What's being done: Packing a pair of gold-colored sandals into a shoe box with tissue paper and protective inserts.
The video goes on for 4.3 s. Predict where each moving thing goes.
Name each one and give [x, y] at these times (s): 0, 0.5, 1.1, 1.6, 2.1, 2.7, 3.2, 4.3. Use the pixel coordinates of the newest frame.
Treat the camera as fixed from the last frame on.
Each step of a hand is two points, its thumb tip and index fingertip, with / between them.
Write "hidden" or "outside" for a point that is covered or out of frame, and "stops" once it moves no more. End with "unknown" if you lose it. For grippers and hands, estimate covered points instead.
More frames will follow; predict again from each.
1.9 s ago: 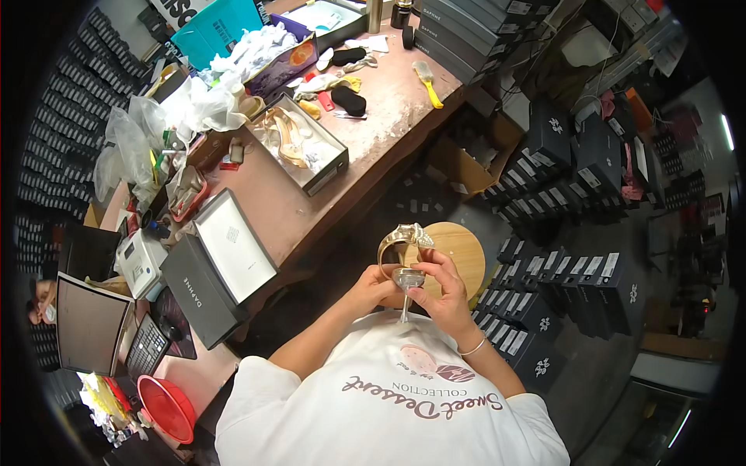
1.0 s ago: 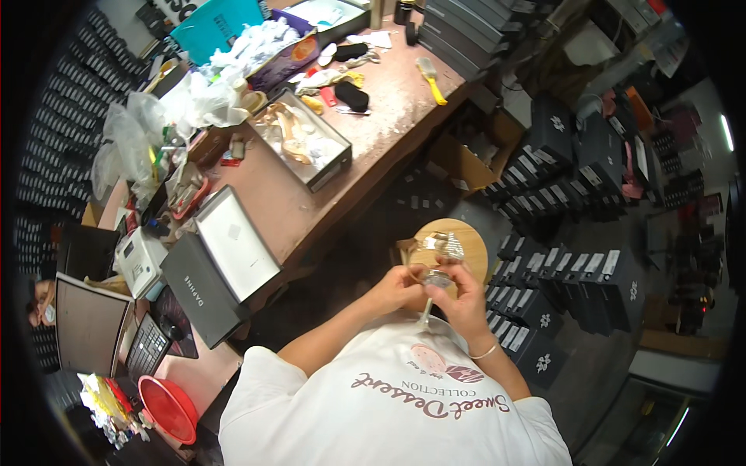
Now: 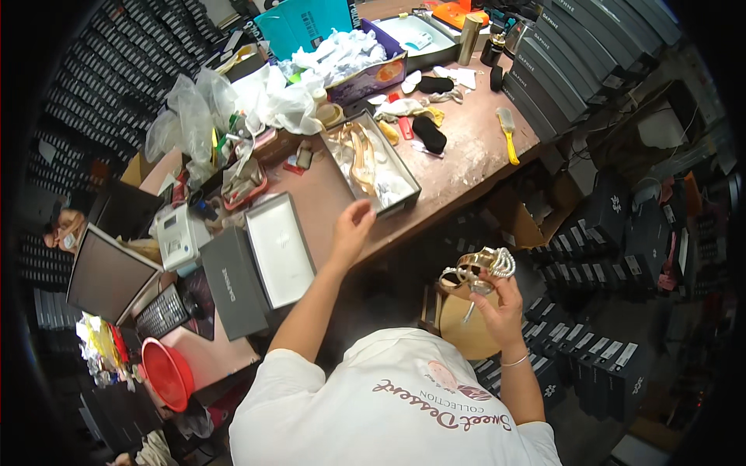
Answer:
gold high-heeled sandal with pearl straps: [478, 274] [470, 132] [457, 134] stops
gold high-heeled sandal with pearl straps: [360, 157] [364, 152] [371, 126] [369, 160] [337, 181] [358, 171] [349, 167] [324, 179]
left hand: [373, 212]/[370, 202] [382, 163]/[369, 159] [374, 153]/[374, 144] [371, 188]/[369, 173] [349, 200]/[337, 184] [349, 204]/[345, 160] [349, 201]/[331, 164] [294, 182]/[331, 171]
right hand: [474, 297]/[483, 277] [476, 157]/[481, 152] [403, 162]/[412, 139] [385, 177]/[369, 140] [371, 187]/[362, 162] [381, 184]/[367, 171] [371, 173]/[355, 165] [384, 218]/[357, 211]

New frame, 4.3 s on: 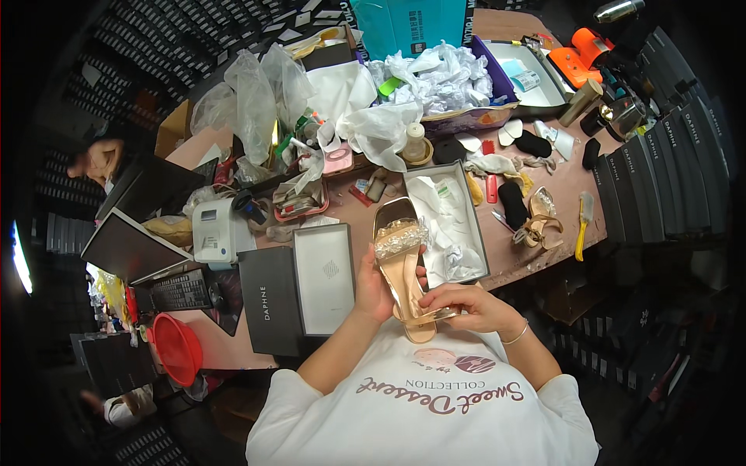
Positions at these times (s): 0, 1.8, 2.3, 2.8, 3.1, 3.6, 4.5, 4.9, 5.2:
gold high-heeled sandal with pearl straps: [540, 221] [540, 221] [540, 221] [538, 217] [527, 241] [450, 284] [458, 265] [446, 272] [443, 274]
gold high-heeled sandal with pearl straps: [404, 268] [411, 287] [412, 288] [367, 253] [368, 242] stops
left hand: [366, 244]/[408, 237] [372, 256]/[384, 249] [396, 282]/[397, 282] [387, 283]/[386, 270] [448, 271]/[444, 230] [435, 264]/[445, 253] [444, 244]/[451, 240] [432, 252]/[439, 243] [426, 257]/[432, 242]
right hand: [452, 323]/[428, 311] [443, 277]/[430, 274] [488, 271]/[497, 250] [528, 235]/[533, 217] [529, 251]/[531, 239] [441, 321]/[437, 278] [447, 299]/[452, 273] [435, 308]/[437, 278] [435, 311]/[436, 277]

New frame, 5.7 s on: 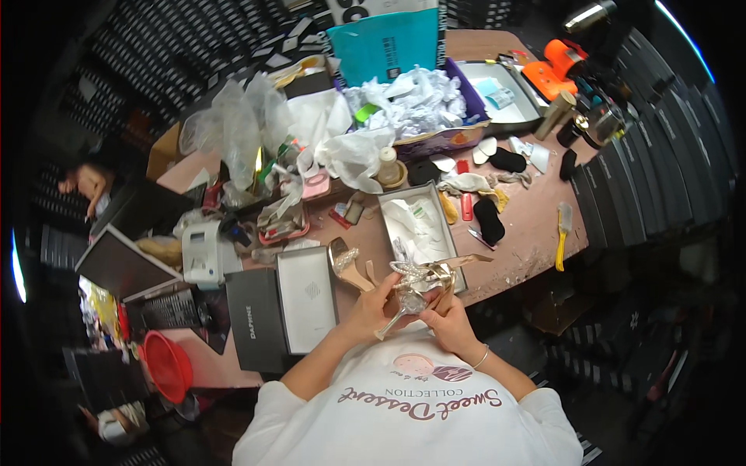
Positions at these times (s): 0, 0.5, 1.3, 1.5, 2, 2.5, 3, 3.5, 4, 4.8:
gold high-heeled sandal with pearl straps: [417, 289] [411, 303] [391, 304] [368, 330] [318, 328] [314, 301] [311, 280] [309, 284] [313, 281] [315, 283]
dark pen with green cap: hidden hidden hidden hidden hidden [251, 147] [251, 147] [250, 133] [260, 123] hidden
left hand: [408, 320]/[400, 274] [404, 331]/[397, 287] [358, 303]/[349, 268] [371, 307]/[374, 267] [327, 288]/[359, 282] [332, 270]/[343, 261] [336, 255]/[347, 250] stops
right hand: [420, 310]/[424, 299] [418, 311]/[416, 310] [412, 310]/[406, 292] [387, 318]/[377, 311] [355, 245]/[357, 241] [305, 150]/[300, 141] [311, 169]/[302, 163] [295, 144]/[293, 139] [311, 131]/[306, 127] [299, 155]/[304, 149]

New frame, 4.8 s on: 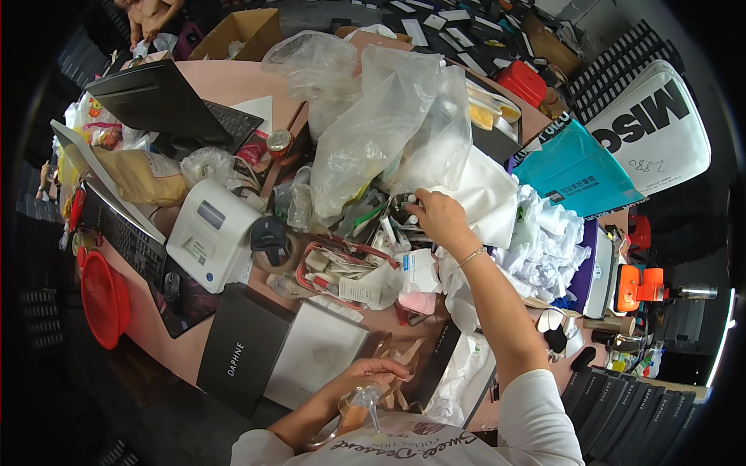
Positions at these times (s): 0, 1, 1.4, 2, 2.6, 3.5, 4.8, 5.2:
gold high-heeled sandal with pearl straps: [359, 407] [360, 405] [362, 406] [361, 406] [358, 408] [362, 410] outside outside
white paint marker with gold tip: hidden hidden hidden hidden [425, 228] [446, 321] [515, 441] outside
gold marker cap: hidden hidden hidden hidden hidden [403, 323] hidden [400, 461]
left hand: [390, 379]/[403, 374] [391, 377]/[403, 373] [393, 379]/[405, 375] [391, 379]/[403, 374] [392, 379]/[404, 373] [357, 354]/[391, 349] outside [398, 456]/[397, 464]
right hand: [412, 208]/[420, 203] [437, 202]/[442, 196] [388, 235]/[392, 213] [440, 204]/[445, 193] [430, 234]/[439, 219] [477, 320]/[479, 313] [553, 411]/[530, 419] outside

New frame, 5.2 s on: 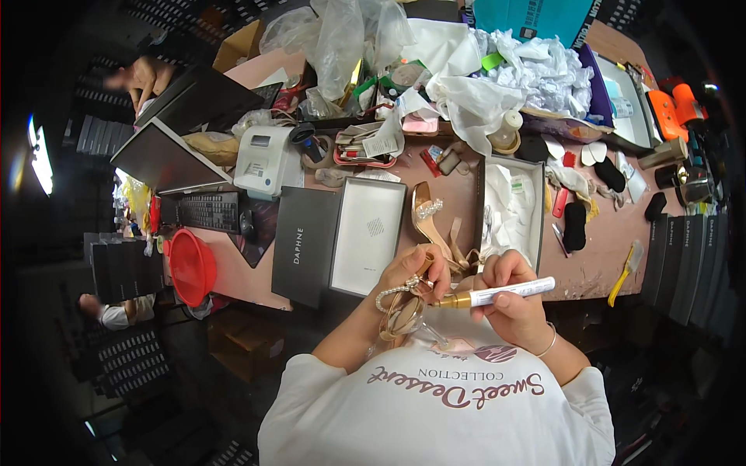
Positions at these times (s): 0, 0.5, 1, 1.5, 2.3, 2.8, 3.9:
gold high-heeled sandal with pearl straps: [403, 313] [402, 312] [401, 311] [401, 311] [401, 310] [395, 307] [393, 292]
white paint marker with gold tip: [499, 292] [495, 349] [479, 349] [482, 344] [482, 343] [488, 339] [464, 335]
gold marker cap: [427, 262] [416, 263] [415, 264] [416, 263] [417, 264] [408, 256] [405, 237]
left hand: [416, 243]/[431, 277] [401, 244]/[420, 279] [400, 245]/[419, 279] [401, 245]/[420, 279] [403, 245]/[422, 280] [397, 232]/[411, 271] [397, 218]/[405, 247]
right hand: [502, 296]/[501, 278] [451, 350]/[462, 336] [435, 351]/[447, 335] [439, 342]/[449, 328] [440, 341]/[450, 326] [444, 341]/[457, 326] [423, 331]/[434, 317]

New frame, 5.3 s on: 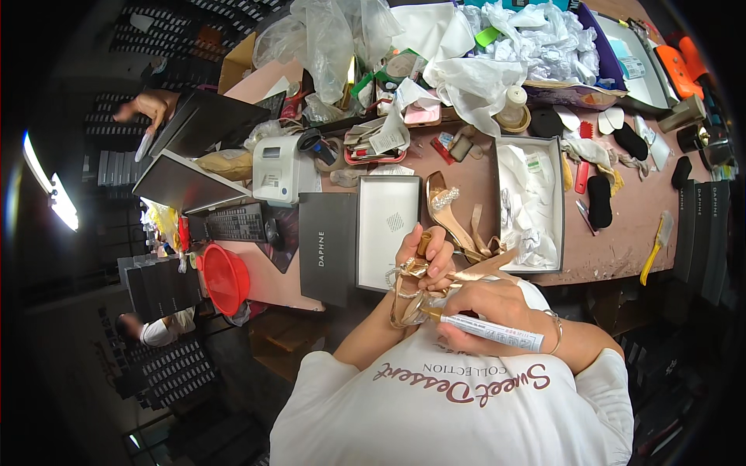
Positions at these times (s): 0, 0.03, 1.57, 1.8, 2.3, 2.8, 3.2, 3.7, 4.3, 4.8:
gold high-heeled sandal with pearl straps: [411, 297] [412, 297] [461, 243] [457, 237] [471, 244] [441, 211] [359, 162] [327, 178] [264, 181] [254, 208]
white paint marker with gold tip: [485, 330] [484, 330] [489, 284] [530, 278] [542, 277] [557, 253] [545, 241] [542, 248] [543, 252] [537, 263]
left hand: [414, 223]/[425, 255] [414, 222]/[426, 255] [460, 284]/[454, 252] [453, 271]/[448, 247] [458, 278]/[458, 253] [434, 245]/[432, 220] [365, 199]/[351, 182] [340, 203]/[323, 191] [281, 200]/[265, 195] [267, 219]/[253, 218]
right hand: [444, 323]/[452, 309] [444, 324]/[451, 311] [447, 287]/[459, 248] [490, 275]/[488, 240] [501, 275]/[506, 266] [517, 245]/[519, 242] [509, 237]/[512, 236] [505, 244]/[507, 242] [505, 249]/[508, 247] [502, 258]/[504, 256]

